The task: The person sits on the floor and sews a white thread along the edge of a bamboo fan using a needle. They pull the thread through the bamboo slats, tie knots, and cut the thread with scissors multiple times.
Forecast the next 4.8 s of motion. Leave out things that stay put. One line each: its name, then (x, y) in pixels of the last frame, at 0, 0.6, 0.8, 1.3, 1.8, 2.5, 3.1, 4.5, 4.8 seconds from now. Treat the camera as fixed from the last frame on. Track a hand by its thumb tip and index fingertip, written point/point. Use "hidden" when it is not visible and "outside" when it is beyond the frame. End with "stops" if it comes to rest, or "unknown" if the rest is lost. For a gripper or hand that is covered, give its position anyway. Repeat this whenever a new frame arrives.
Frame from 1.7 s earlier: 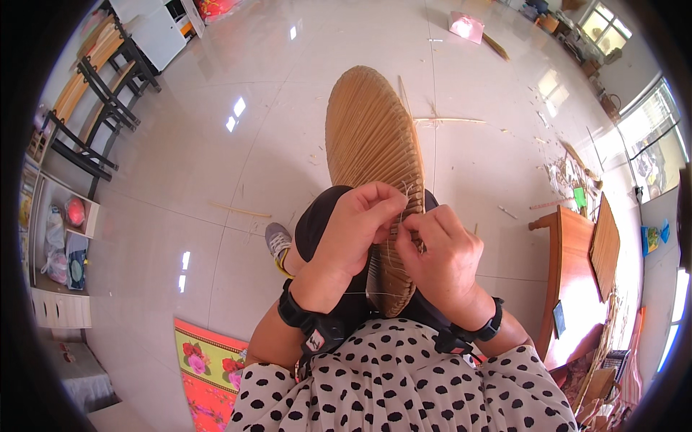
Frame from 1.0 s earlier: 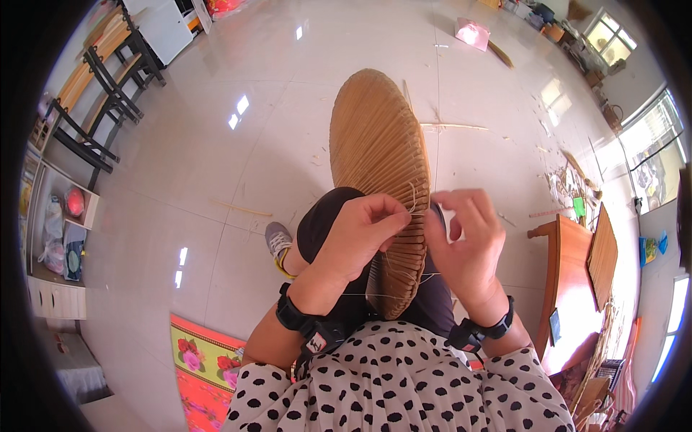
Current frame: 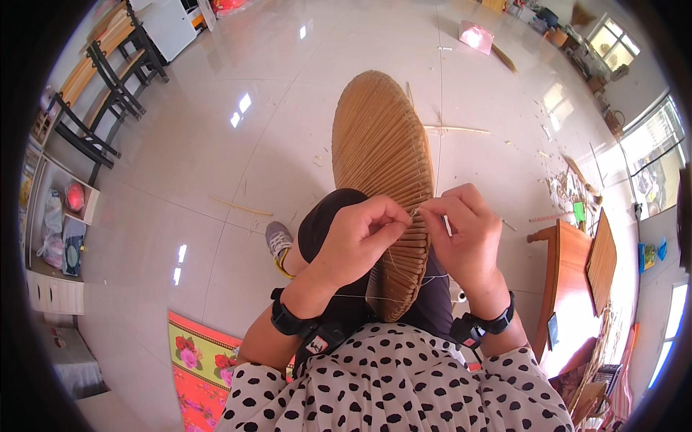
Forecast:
round bamboo fan: (383, 171) (382, 170) (384, 170) (383, 172) (383, 172) (381, 175) (381, 175) (387, 176) (374, 185)
white thread: (414, 214) (419, 216) (420, 217) (410, 225) (402, 225) (416, 261) (403, 246) (410, 245) (386, 251)
left hand: (401, 226)/(405, 225) (409, 212)/(412, 197) (404, 217)/(402, 212) (393, 236)/(390, 232) (376, 233)/(378, 230) (396, 292)/(404, 291) (377, 282)/(380, 283) (253, 350)/(255, 354) (262, 351)/(263, 355)
right hand: (428, 213)/(430, 211) (427, 229)/(429, 224) (429, 228)/(432, 224) (428, 225)/(429, 220) (428, 223)/(429, 221) (426, 240)/(424, 235) (424, 230)/(424, 212) (473, 194)/(474, 189) (459, 203)/(457, 202)

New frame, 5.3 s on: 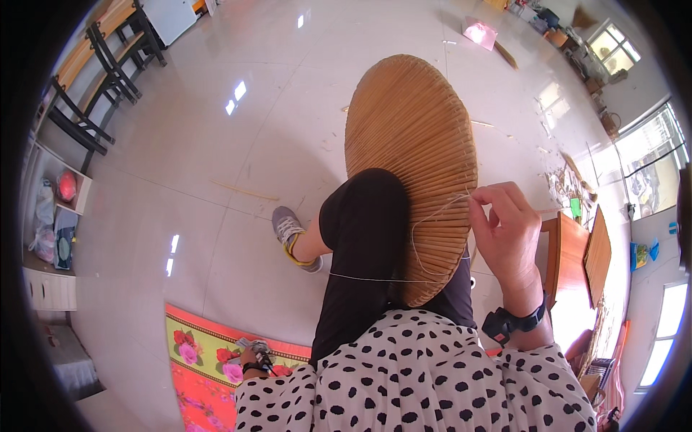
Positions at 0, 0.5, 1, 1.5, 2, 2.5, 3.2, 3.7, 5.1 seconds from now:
round bamboo fan: (416, 167) (413, 168) (412, 171) (411, 171) (409, 171) (415, 167) (419, 164) (421, 160) (423, 154)
green-handled scissors: (253, 346) (253, 346) (253, 346) (247, 346) (204, 313) (167, 244) (345, 257) (433, 273) (446, 261)
white thread: (416, 229) (416, 229) (416, 226) (417, 233) (415, 236) (418, 232) (423, 228) (425, 225) (435, 226)
left hand: (255, 345)/(256, 345) (254, 339)/(256, 341) (247, 341)/(253, 342) (249, 350)/(245, 352) (219, 315)/(217, 314) (195, 298)/(178, 238) (353, 339)/(372, 291) (412, 343)/(418, 316) (423, 316)/(428, 295)
right hand: (475, 201)/(477, 200) (475, 202)/(476, 203) (481, 197)/(482, 196) (485, 194)/(486, 192) (480, 191)/(481, 192) (475, 197)/(478, 197) (473, 202)/(476, 200) (477, 206)/(483, 206) (479, 210)/(488, 212)

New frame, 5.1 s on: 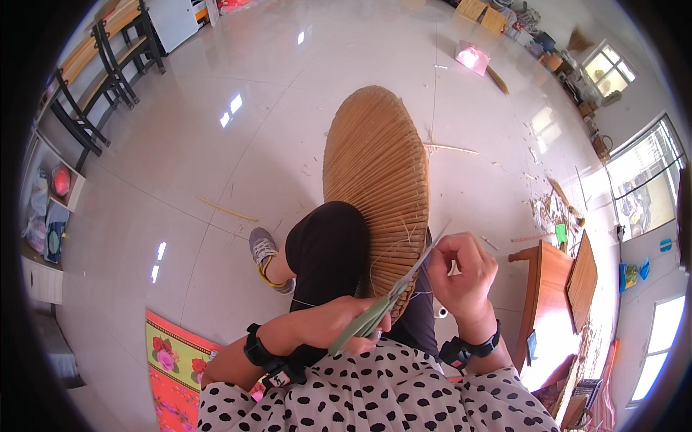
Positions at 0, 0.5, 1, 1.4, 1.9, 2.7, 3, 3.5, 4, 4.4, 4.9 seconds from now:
green-handled scissors: (389, 298) (361, 189) (363, 196) (381, 211) (398, 292) (386, 299) (387, 292) (386, 294) (341, 248) (276, 227) (202, 318)
white thread: (387, 261) (385, 264) (407, 239) (410, 243) (381, 264) (381, 261) (381, 261) (386, 262) (395, 247) (374, 272) (374, 272)
left hand: (372, 347)/(381, 327) (387, 233)/(375, 210) (395, 228)/(380, 210) (413, 261)/(398, 233) (386, 358)/(394, 330) (372, 355)/(383, 327) (373, 346)/(384, 321) (372, 340)/(380, 315) (377, 322)/(370, 282) (310, 264)/(299, 243) (213, 315)/(209, 318)
right hand: (434, 247)/(442, 250) (433, 244)/(439, 243) (434, 247)/(438, 243) (419, 246)/(417, 234) (443, 240)/(447, 238) (434, 249)/(437, 249) (431, 251)/(434, 251) (435, 249)/(438, 250) (393, 295)/(395, 291) (465, 239)/(461, 246) (482, 217)/(488, 219)

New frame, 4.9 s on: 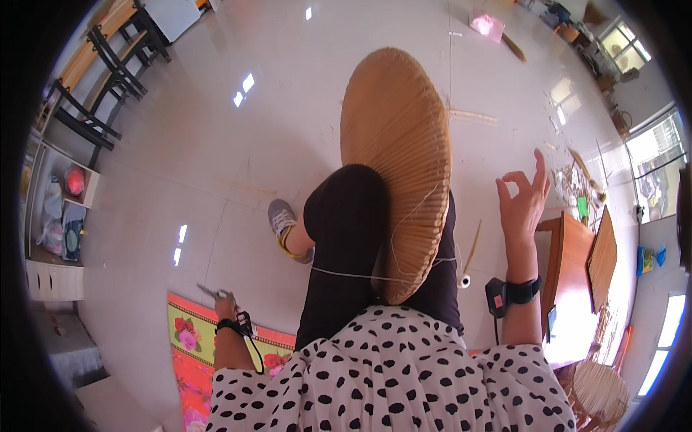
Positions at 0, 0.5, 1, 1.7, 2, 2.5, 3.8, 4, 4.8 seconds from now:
green-handled scissors: (218, 296) (240, 334) hidden hidden hidden hidden (248, 335) stops
white thread: (394, 235) (394, 235) (394, 235) (346, 249) (341, 240) (343, 228) (335, 208) (337, 277) (412, 193)
sewing needle: hidden hidden hidden hidden hidden (319, 231) (233, 196) (262, 196) (391, 199)
left hand: (229, 292)/(226, 295) (249, 331)/(249, 335) (266, 240)/(266, 227) (280, 232)/(279, 239) (321, 235)/(320, 243) (280, 186)/(288, 195) (219, 189)/(219, 177) (97, 195)/(95, 186) (371, 204)/(371, 201)
right hand: (503, 181)/(509, 184) (455, 218)/(453, 201) (475, 205)/(475, 191) (460, 280)/(447, 262) (380, 307)/(356, 269) (398, 288)/(379, 286) (466, 223)/(464, 200) (436, 259)/(431, 241) (432, 210)/(447, 187)

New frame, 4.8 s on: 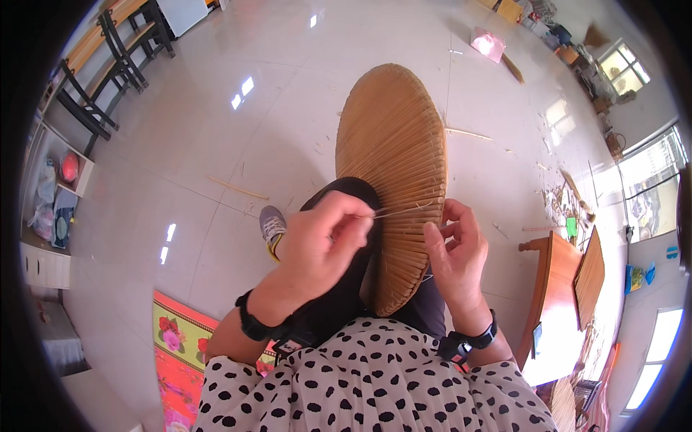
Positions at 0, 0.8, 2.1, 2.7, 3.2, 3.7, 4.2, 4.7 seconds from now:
round bamboo fan: (394, 175) (397, 168) (395, 167) (382, 161) (372, 161) stops
white thread: (405, 210) (314, 223) (311, 219) (392, 214) (453, 258) stops
sewing needle: (384, 215) (428, 211) (426, 213) (392, 214) (370, 217) (359, 217) (354, 218) hidden
left hand: (363, 219)/(364, 215) (405, 218)/(415, 210) (403, 220)/(412, 213) (373, 220)/(383, 212) (351, 218)/(363, 212) (345, 218)/(356, 210) (349, 219)/(350, 214) (354, 216)/(351, 216)
right hand: (424, 227)/(440, 205) (427, 239)/(445, 214) (423, 239)/(445, 214) (386, 245)/(413, 209) (372, 250)/(398, 221) (366, 250)/(393, 219) stops

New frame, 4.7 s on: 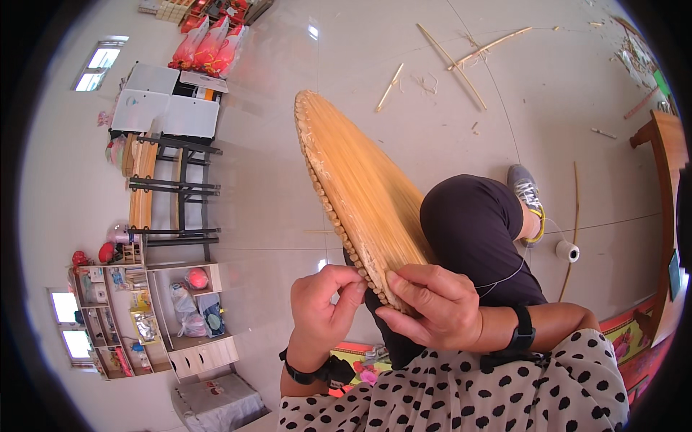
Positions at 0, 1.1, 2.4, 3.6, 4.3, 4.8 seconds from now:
round bamboo fan: (365, 203) (363, 202) (353, 226) (454, 164) (440, 190) (422, 199)
white thread: (504, 279) (504, 279) (475, 312) stops
left hand: (361, 280)/(356, 283) (355, 280)/(348, 281) (327, 222)/(282, 194) (419, 248)/(428, 230) (461, 357)/(473, 329) (437, 260)/(439, 247)
right hand: (380, 312)/(391, 278) (380, 310)/(386, 277) (377, 315)/(376, 291) (479, 209)/(482, 207) (481, 192)/(498, 197) (443, 192)/(469, 194)

